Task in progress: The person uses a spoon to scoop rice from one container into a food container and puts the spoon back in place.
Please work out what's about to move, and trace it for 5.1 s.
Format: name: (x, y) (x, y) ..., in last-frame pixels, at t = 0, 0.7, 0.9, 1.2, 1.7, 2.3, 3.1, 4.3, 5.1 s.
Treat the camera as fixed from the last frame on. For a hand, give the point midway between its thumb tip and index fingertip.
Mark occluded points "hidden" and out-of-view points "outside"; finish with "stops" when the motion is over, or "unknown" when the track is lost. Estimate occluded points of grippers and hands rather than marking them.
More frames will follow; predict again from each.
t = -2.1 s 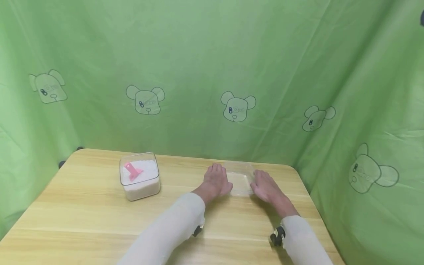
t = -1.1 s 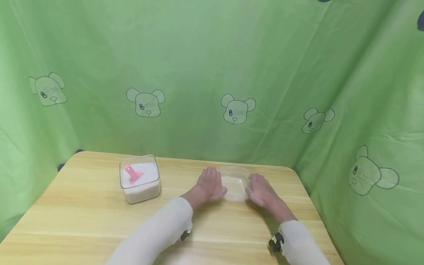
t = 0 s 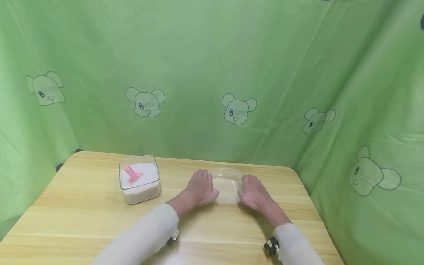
clear shallow food container: (226, 186) (220, 188) (218, 188) (216, 189) (213, 190) (210, 191) (206, 193) (200, 197) (197, 199)
left hand: (220, 186) (214, 188) (212, 189) (209, 189) (207, 190) (202, 191) (198, 193) (192, 196) (189, 198)
right hand: (252, 182) (246, 184) (244, 185) (241, 187) (239, 190) (236, 191) (232, 191) (228, 196) (225, 199)

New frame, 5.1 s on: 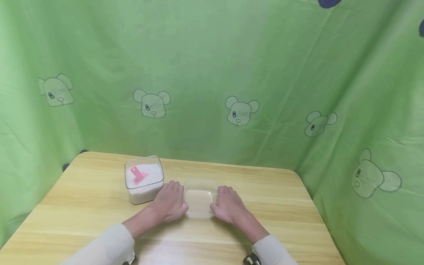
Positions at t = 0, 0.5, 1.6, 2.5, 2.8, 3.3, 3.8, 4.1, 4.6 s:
left hand: (192, 198) (191, 196) (192, 190) (178, 175) (169, 175) (160, 173) (155, 172) stops

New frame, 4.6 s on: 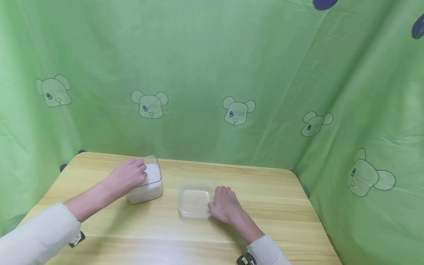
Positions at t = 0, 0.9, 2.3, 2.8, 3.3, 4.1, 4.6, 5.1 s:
left hand: (150, 174) (149, 175) (144, 171) (145, 174) (138, 174) (144, 175) (142, 174) (139, 174)

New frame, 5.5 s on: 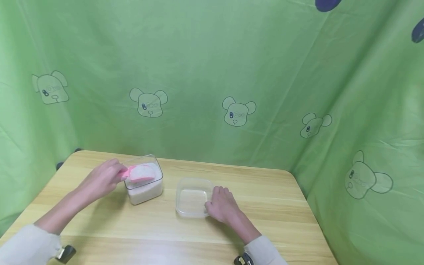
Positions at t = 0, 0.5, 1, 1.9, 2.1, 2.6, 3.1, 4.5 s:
pink plastic scoop: (138, 174) (140, 172) (146, 170) (162, 170) (166, 171) (174, 174) (182, 178) (182, 184)
left hand: (138, 173) (139, 173) (144, 171) (160, 172) (164, 172) (174, 174) (181, 177) (181, 181)

